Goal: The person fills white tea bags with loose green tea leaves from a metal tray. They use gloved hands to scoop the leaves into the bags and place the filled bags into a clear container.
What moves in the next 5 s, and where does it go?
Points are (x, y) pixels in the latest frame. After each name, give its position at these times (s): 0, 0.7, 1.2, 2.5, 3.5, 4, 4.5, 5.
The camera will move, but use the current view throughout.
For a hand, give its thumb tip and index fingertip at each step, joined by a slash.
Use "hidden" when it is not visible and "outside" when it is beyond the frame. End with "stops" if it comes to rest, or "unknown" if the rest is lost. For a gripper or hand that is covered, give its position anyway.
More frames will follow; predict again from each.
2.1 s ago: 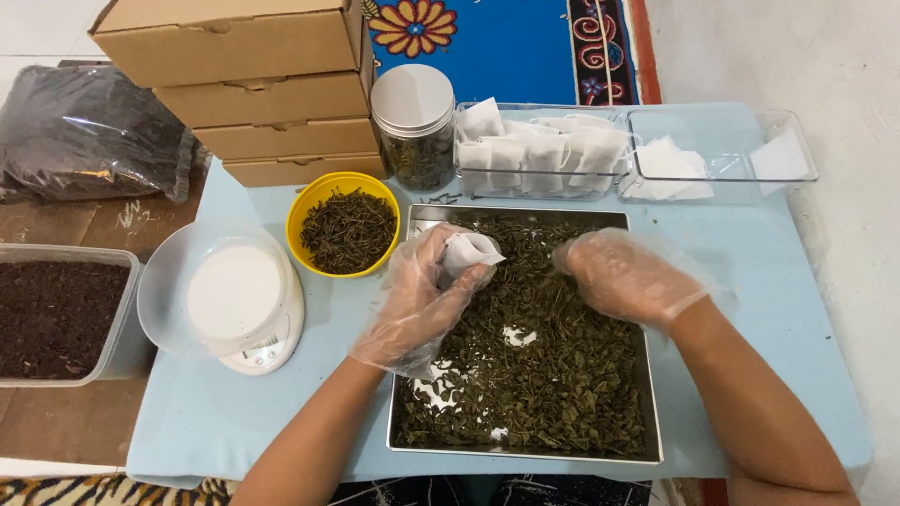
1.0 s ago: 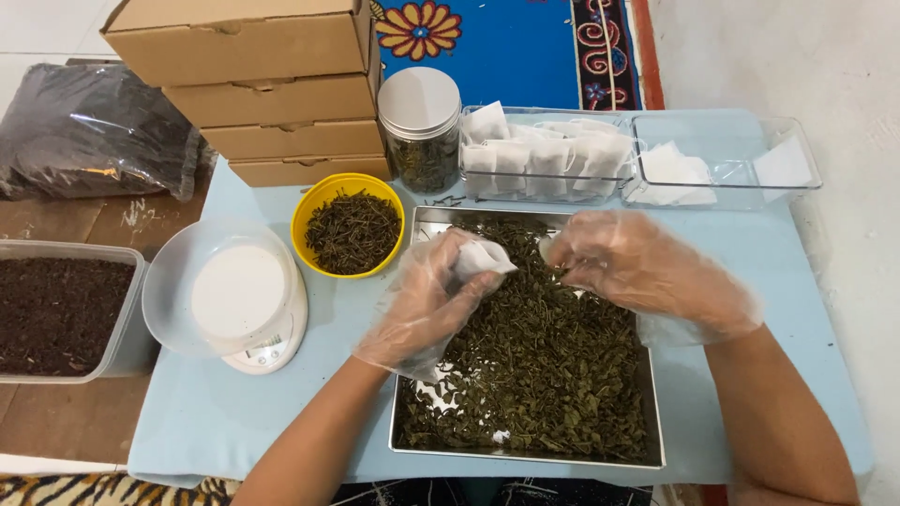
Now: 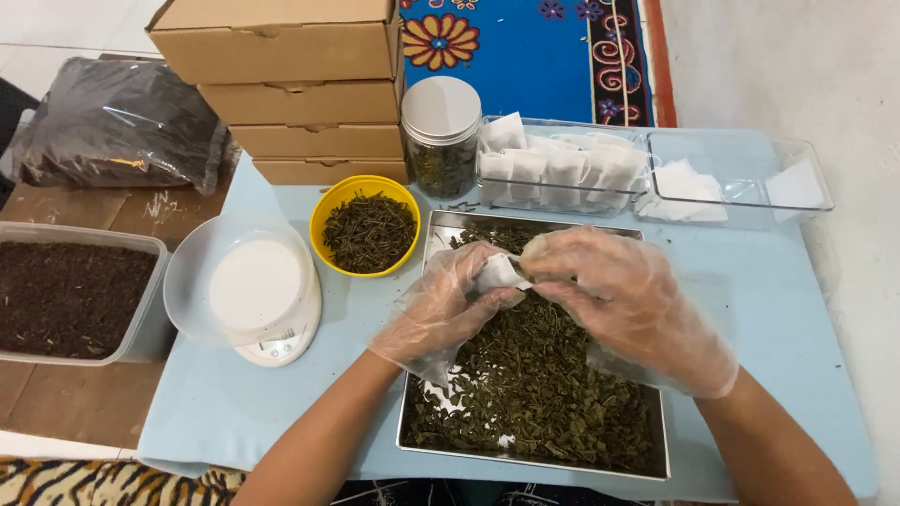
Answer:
white tea bag: (499, 274) (498, 271) (498, 272) (497, 277) (508, 267) (505, 272) (438, 277) (253, 271)
left hand: (512, 291)/(517, 274) (518, 296)/(514, 275) (517, 292)/(518, 271) (517, 266)/(506, 280) (526, 289)/(523, 268) (516, 292)/(511, 283) (431, 285)/(432, 269) (208, 233)/(190, 214)
right hand: (536, 275)/(536, 270) (531, 284)/(531, 258) (530, 279)/(528, 272) (518, 288)/(527, 289) (526, 270)/(544, 266) (534, 280)/(539, 285) (552, 258)/(560, 254) (565, 237)/(562, 209)

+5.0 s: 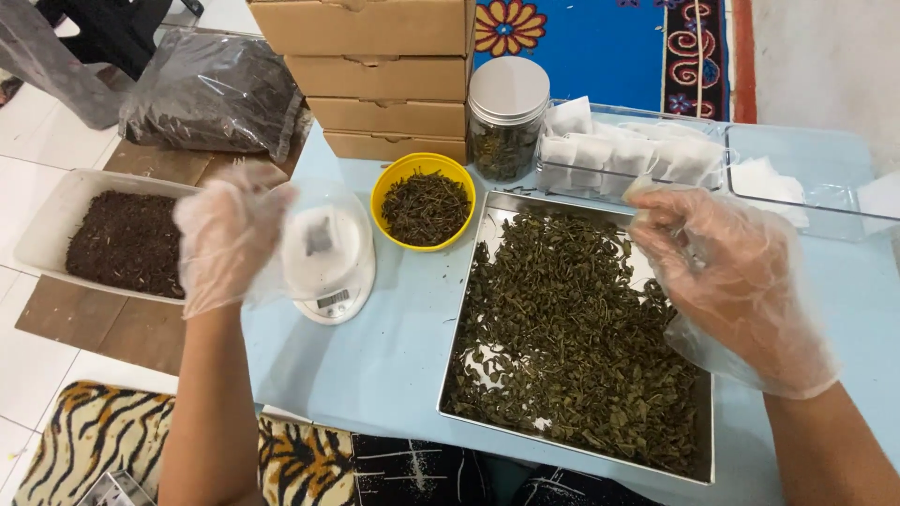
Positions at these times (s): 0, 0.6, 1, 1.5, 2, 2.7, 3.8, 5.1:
white tea bag: (318, 235) (318, 235) (318, 235) (318, 235) (319, 236) (501, 200) hidden hidden
left hand: (282, 193)/(267, 173) (230, 152)/(221, 149) (242, 163)/(239, 164) (260, 184)/(256, 182) (319, 240)/(301, 206) (471, 191)/(479, 177) (588, 107)/(580, 81) (588, 310)/(551, 284)
right hand: (637, 227)/(640, 197) (667, 217)/(676, 187) (683, 206)/(694, 178) (676, 212)/(685, 188) (662, 220)/(670, 191) (769, 188)/(784, 145) (890, 157)/outside (639, 285)/(636, 276)

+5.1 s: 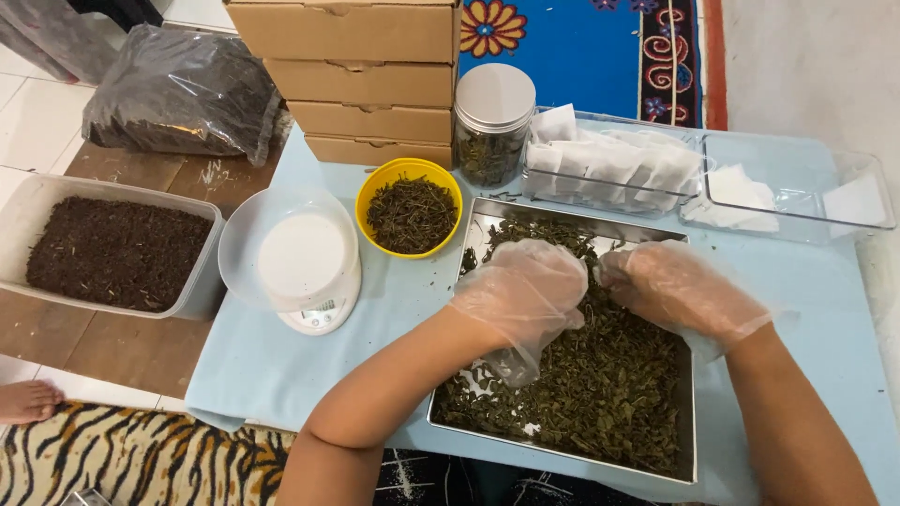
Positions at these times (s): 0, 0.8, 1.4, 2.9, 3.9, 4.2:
white tea bag: hidden hidden hidden (786, 139) (617, 233) (613, 256)
left hand: (575, 316)/(539, 291) (545, 289)/(521, 266) (558, 284)/(530, 262) (556, 285)/(526, 265) (621, 205)/(604, 194) (619, 235)/(611, 223)
right hand: (622, 289)/(619, 281) (790, 180)/(785, 174) (763, 182)/(772, 169) (848, 134)/(847, 135) (700, 206)/(697, 194) (655, 265)/(656, 262)

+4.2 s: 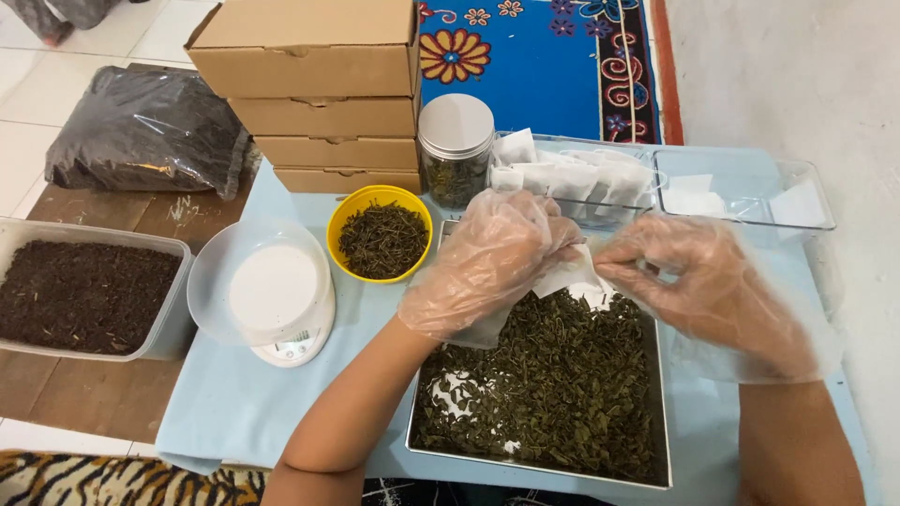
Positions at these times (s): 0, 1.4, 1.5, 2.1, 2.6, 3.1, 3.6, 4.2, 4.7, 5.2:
white tea bag: (568, 270) (586, 240) (584, 234) (572, 238) (586, 249) (554, 227) (553, 247) (582, 267) (578, 252) (567, 236)
left hand: (570, 250)/(562, 239) (588, 246)/(580, 249) (581, 248)/(570, 241) (576, 251)/(558, 253) (582, 244)/(573, 241) (551, 227)/(539, 210) (523, 268)/(537, 237) (568, 285)/(567, 262) (574, 275)/(559, 259) (554, 266)/(557, 214)
right hand: (608, 276)/(609, 273) (587, 255)/(600, 231) (599, 245)/(608, 234) (595, 255)/(594, 257) (597, 261)/(603, 253) (578, 306)/(568, 297) (597, 282)/(606, 286) (602, 289)/(615, 286) (610, 265)/(601, 259) (594, 293)/(588, 291)

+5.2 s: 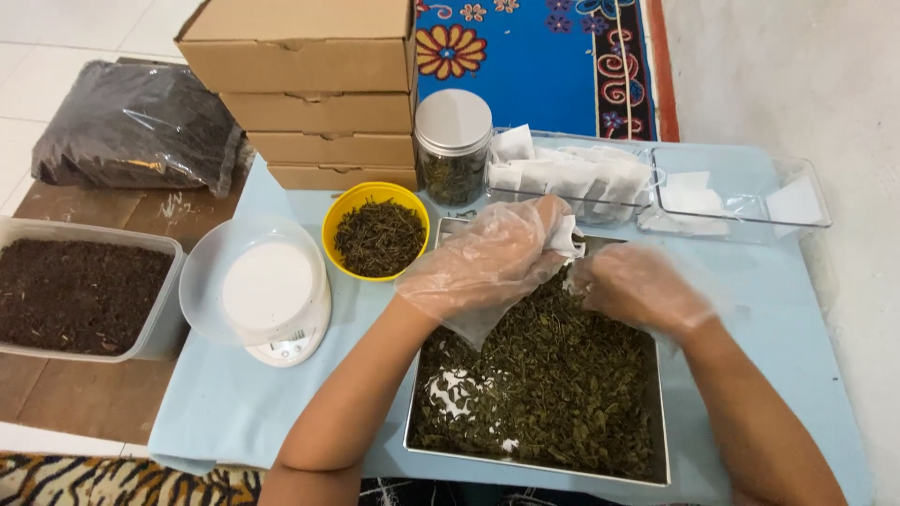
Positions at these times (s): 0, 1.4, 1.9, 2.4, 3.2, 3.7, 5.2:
white tea bag: (561, 235) (567, 235) (586, 242) (599, 247) (562, 213) (550, 254) (546, 245)
left hand: (548, 265)/(551, 213) (561, 252)/(559, 227) (590, 234)/(580, 232) (599, 239)/(596, 243) (549, 233)/(548, 202) (529, 277)/(520, 264) (535, 263)/(530, 235)
right hand: (589, 292)/(583, 289) (598, 246)/(598, 237) (609, 247)/(607, 230) (596, 272)/(608, 277) (593, 300)/(580, 293) (600, 274)/(593, 267) (564, 274)/(563, 275)

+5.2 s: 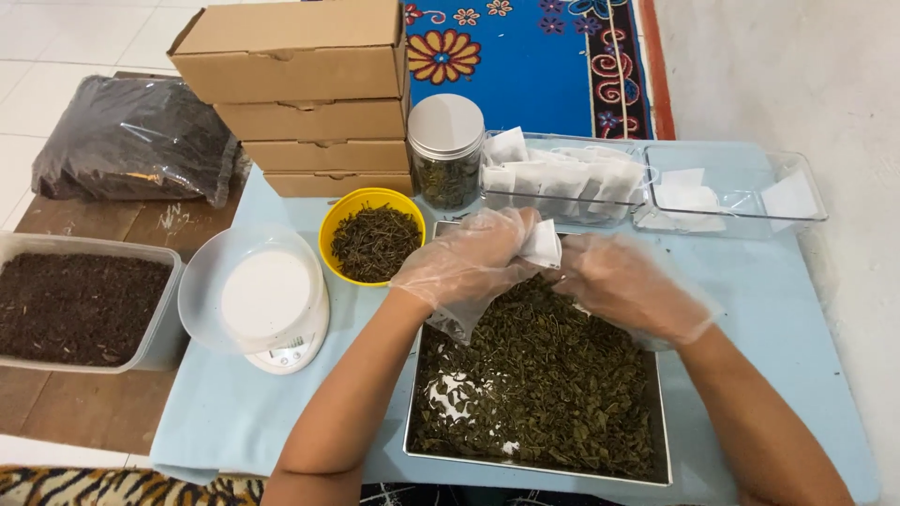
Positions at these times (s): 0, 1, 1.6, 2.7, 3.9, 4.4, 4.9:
white tea bag: (541, 245) (547, 253) (539, 265) (558, 251) (583, 244) (589, 250) (567, 218)
left hand: (530, 263)/(526, 236) (539, 276)/(545, 248) (529, 273)/(525, 263) (554, 275)/(554, 250) (583, 240)/(587, 237) (587, 251)/(594, 246) (558, 244)/(550, 226)
right hand: (561, 273)/(561, 275) (600, 244)/(597, 238) (577, 272)/(576, 269) (596, 271)/(589, 251) (590, 272)/(595, 246) (583, 280)/(592, 279) (617, 236)/(624, 220)

